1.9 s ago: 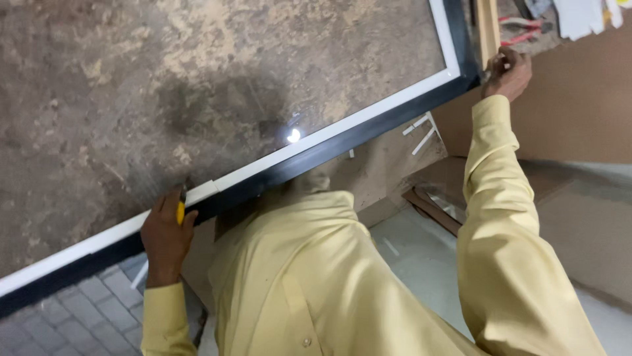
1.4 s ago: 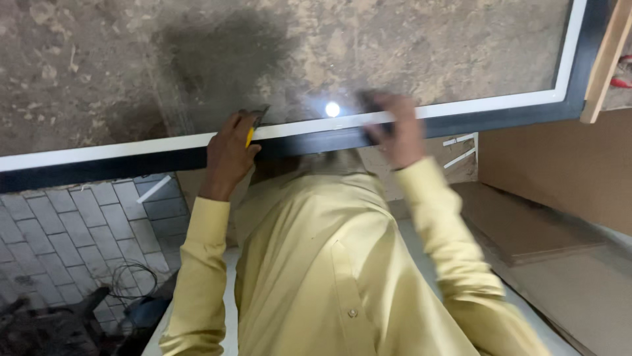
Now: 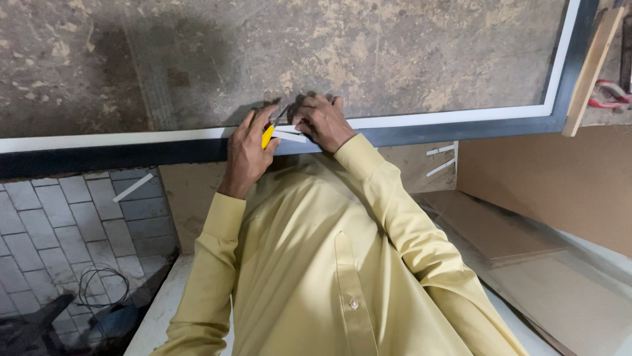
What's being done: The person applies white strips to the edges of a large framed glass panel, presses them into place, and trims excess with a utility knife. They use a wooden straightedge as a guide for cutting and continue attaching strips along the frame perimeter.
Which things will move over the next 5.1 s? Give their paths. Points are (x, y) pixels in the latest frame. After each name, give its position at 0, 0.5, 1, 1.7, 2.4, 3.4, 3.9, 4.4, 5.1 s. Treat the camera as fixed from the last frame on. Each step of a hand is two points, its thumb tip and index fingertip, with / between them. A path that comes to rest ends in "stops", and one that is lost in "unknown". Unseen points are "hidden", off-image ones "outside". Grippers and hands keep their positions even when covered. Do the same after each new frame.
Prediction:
yellow utility knife: (269, 133) (266, 130) (271, 124) (92, 235) (286, 120) (289, 114) (291, 113) (290, 114) (288, 161)
long white strip offcut: (223, 133) (242, 55) (236, 62) (30, 259) hidden hidden hidden hidden hidden
short white strip offcut: hidden hidden hidden hidden hidden (312, 123) (362, 112) (370, 119) (359, 173)
left hand: (279, 142)/(274, 106) (276, 138)/(267, 103) (290, 106)/(271, 97) (83, 210)/(56, 220) (296, 124)/(293, 107) (304, 122)/(295, 103) (307, 125)/(297, 106) (306, 126)/(297, 106) (314, 157)/(311, 147)
right hand: (298, 127)/(297, 120) (307, 97)/(308, 89) (308, 121)/(309, 106) (323, 132)/(310, 117) (321, 134)/(312, 109) (310, 141)/(317, 119) (369, 114)/(371, 102) (384, 119)/(384, 111) (371, 174)/(373, 163)

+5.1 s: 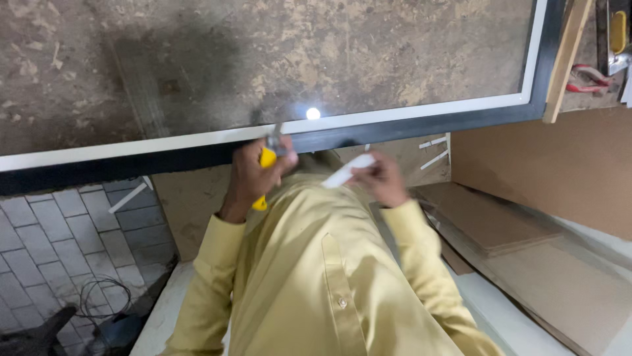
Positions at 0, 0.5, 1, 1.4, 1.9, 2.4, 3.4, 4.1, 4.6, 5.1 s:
yellow utility knife: (267, 164) (125, 239) (553, 80) (586, 62) hidden hidden hidden hidden hidden hidden
short white strip offcut: (349, 171) (202, 215) (129, 237) stops
large dark-framed glass panel: (272, 71) (272, 71) (272, 71) (272, 71) (272, 85) (279, 118) (279, 118) (280, 118) (285, 122) (291, 124)
left hand: (291, 159)/(289, 149) (145, 222)/(138, 216) (345, 109)/(339, 80) (249, 134)/(241, 106) (273, 147)/(258, 129) (275, 152)/(260, 128) (280, 157)/(259, 131) (267, 161)/(263, 147) (310, 136)/(324, 56) (336, 128)/(352, 39)
right hand: (354, 172)/(356, 161) (278, 188)/(271, 149) (538, 98)/(527, 91) (596, 57)/(629, 42) (294, 146)/(296, 118) (302, 145)/(304, 138) (298, 153)/(304, 144) (278, 166)/(281, 152) stops

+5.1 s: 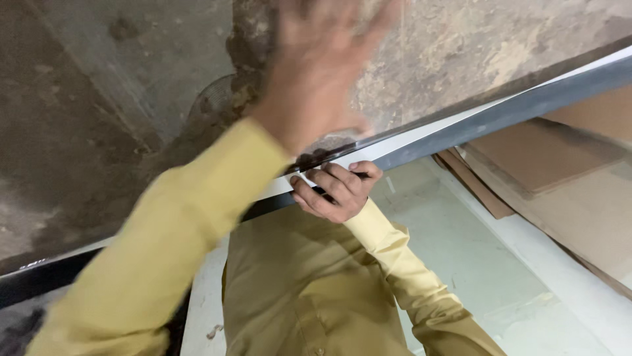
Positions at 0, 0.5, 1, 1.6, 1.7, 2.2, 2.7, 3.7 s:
large dark-framed glass panel: (296, 97) (299, 94) (282, 90) (280, 90) (277, 84) (263, 49) outside outside
left hand: (378, 131)/outside (396, 120)/outside (295, 170)/(319, 47) (306, 140)/(301, 3) (261, 103)/outside (291, 198)/(273, 161) (280, 179)/(272, 153) (516, 105)/(522, 53)
right hand: (295, 185)/(297, 183) (298, 183)/(297, 181) (305, 177)/(307, 176) (305, 169)/(307, 162) (298, 167)/(304, 153) (320, 179)/(318, 137) (318, 163)/(321, 129) (535, 67)/(594, 30)

